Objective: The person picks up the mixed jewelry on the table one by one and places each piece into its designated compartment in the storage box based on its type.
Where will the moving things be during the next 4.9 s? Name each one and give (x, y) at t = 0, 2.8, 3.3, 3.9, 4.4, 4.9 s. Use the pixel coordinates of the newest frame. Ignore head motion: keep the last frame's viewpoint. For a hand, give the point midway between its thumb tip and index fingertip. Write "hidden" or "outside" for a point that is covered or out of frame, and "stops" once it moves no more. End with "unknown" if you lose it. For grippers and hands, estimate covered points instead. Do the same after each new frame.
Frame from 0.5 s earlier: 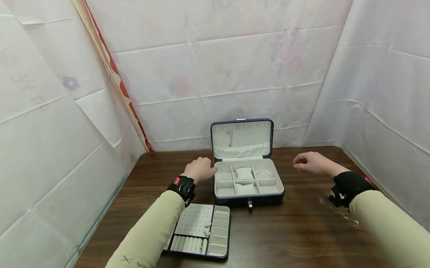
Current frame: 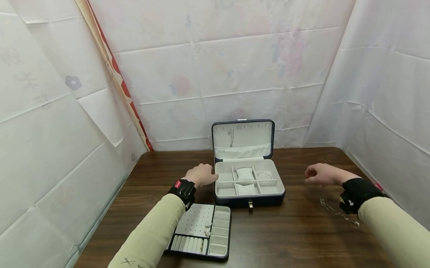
thin silver chain necklace: (339, 213) hidden hidden (332, 210) (326, 207) hidden
left hand: (207, 178) (209, 182) (209, 182) (209, 182) (209, 175) (213, 166)

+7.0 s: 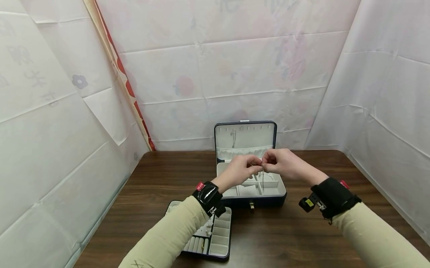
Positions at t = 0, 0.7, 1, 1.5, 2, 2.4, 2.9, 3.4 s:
left hand: (259, 169) (253, 167) (252, 166) (252, 169) (249, 174) (247, 174) (246, 173) (244, 170)

